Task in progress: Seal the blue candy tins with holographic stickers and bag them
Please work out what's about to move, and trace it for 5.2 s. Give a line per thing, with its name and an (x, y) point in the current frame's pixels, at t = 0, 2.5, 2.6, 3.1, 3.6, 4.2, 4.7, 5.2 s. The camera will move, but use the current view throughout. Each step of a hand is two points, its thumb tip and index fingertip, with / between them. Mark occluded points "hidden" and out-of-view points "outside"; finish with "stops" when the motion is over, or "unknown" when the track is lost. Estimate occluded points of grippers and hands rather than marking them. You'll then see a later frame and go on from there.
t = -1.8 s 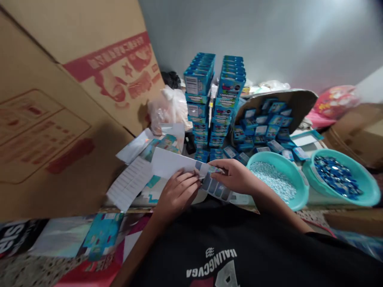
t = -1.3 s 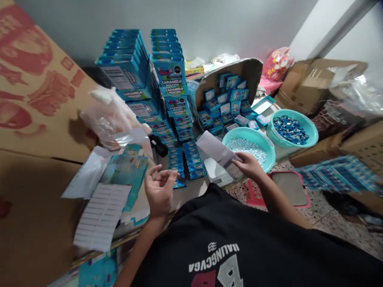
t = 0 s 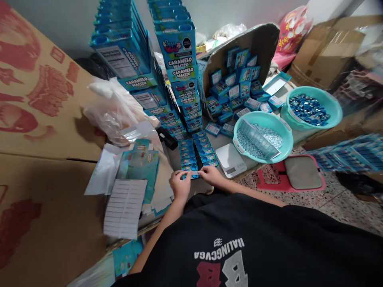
holographic sticker sheet with white backing: (259, 140) (259, 140) (259, 140) (259, 140) (272, 116) (282, 142) (276, 155) (268, 158)
row of blue candy tins: (188, 158) (192, 172) (193, 174) (205, 181) (244, 178) stops
small holographic sticker: (193, 173) (194, 191) (196, 192) (207, 197) hidden hidden hidden hidden
right hand: (198, 172)/(200, 177) (203, 191)/(205, 194) (207, 194)/(208, 199) (240, 166)/(233, 161) (288, 131)/(285, 134) (297, 149)/(336, 123) (294, 145)/(288, 146) (284, 152)/(273, 152)

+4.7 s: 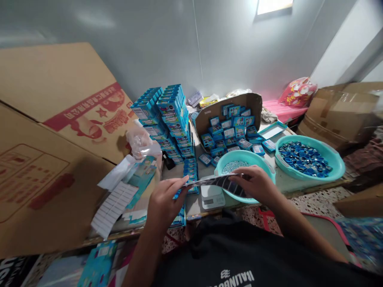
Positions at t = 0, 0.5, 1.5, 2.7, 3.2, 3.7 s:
holographic sticker sheet with white backing: (214, 183) (207, 185) (210, 193) (204, 177) (204, 182) (241, 173)
left hand: (188, 188)/(189, 179) (193, 186)/(198, 179) (195, 194)/(201, 192) (195, 179)/(200, 168) (206, 195)/(207, 191) (171, 201)/(168, 201)
right hand: (229, 177)/(230, 179) (215, 180)/(210, 179) (219, 188)/(214, 191) (224, 175)/(225, 173) (235, 172)/(235, 173) (252, 172)/(268, 166)

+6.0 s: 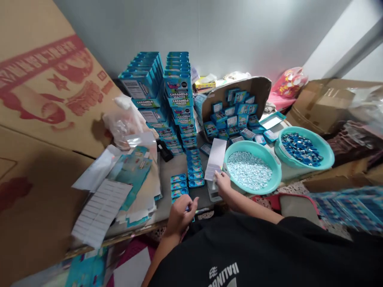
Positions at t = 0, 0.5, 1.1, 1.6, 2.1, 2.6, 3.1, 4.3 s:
holographic sticker sheet with white backing: (215, 159) (213, 178) (210, 160) (243, 154) (243, 154) (243, 154) (243, 154) (195, 161)
small holographic sticker: hidden hidden (198, 196) (178, 193) (183, 195) (182, 198) (182, 205) hidden
left hand: (197, 199)/(191, 211) (219, 177)/(224, 163) (193, 193)/(186, 196) (174, 190)/(171, 192) (182, 193)/(181, 196) (182, 198)/(180, 201) (169, 199)/(164, 193) (180, 172)/(182, 168)
right hand: (213, 167)/(210, 173) (235, 172)/(225, 171) (233, 159)/(227, 157) (215, 181)/(215, 167) (187, 193)/(189, 194) (188, 195)/(192, 194) (209, 188)/(214, 192) (224, 173)/(218, 168)

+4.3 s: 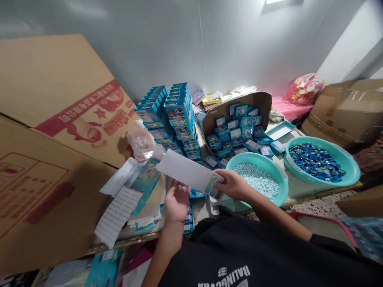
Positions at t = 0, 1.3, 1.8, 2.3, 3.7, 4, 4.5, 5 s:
holographic sticker sheet with white backing: (190, 173) (180, 193) (176, 190) (208, 168) (240, 165) stops
small holographic sticker: hidden hidden hidden (170, 198) (185, 205) (186, 210) (185, 203) (183, 204)
left hand: (175, 183)/(179, 179) (186, 198)/(178, 187) (196, 196)/(197, 187) (156, 207)/(170, 198) (181, 202)/(183, 204) (180, 203)/(181, 205) (182, 201)/(182, 204) (182, 202)/(176, 203)
right hand: (215, 186)/(209, 181) (192, 172)/(197, 185) (190, 170)/(199, 180) (223, 154)/(227, 164) (186, 202)/(192, 209) (187, 204)/(192, 207) (189, 201)/(192, 207) (193, 204)/(194, 206)

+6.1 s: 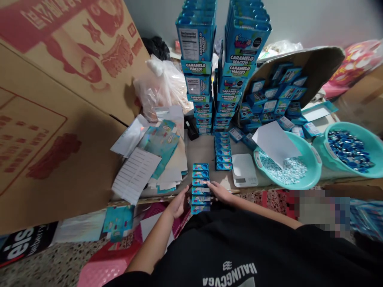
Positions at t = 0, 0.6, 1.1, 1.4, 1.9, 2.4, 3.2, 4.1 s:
small holographic sticker: hidden hidden hidden (177, 205) (201, 176) (203, 170) (202, 172) (205, 172)
left hand: (191, 185)/(196, 185) (185, 192)/(187, 193) unknown
right hand: (206, 181)/(204, 186) (214, 179)/(214, 178) (205, 201)/(200, 191) (206, 201)/(202, 192) (205, 177)/(205, 177) (206, 171)/(206, 174) (205, 174)/(204, 178) (210, 174)/(210, 167)

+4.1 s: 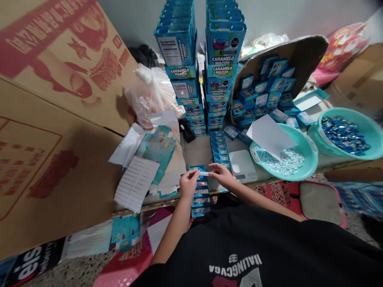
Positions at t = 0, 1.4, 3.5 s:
holographic sticker sheet with white backing: (271, 136) (271, 136) (231, 151)
left hand: (199, 170)/(199, 170) (197, 173)/(190, 172) (251, 173)/(246, 169)
right hand: (209, 174)/(208, 167) (222, 175)/(221, 177) (275, 143)/(263, 138)

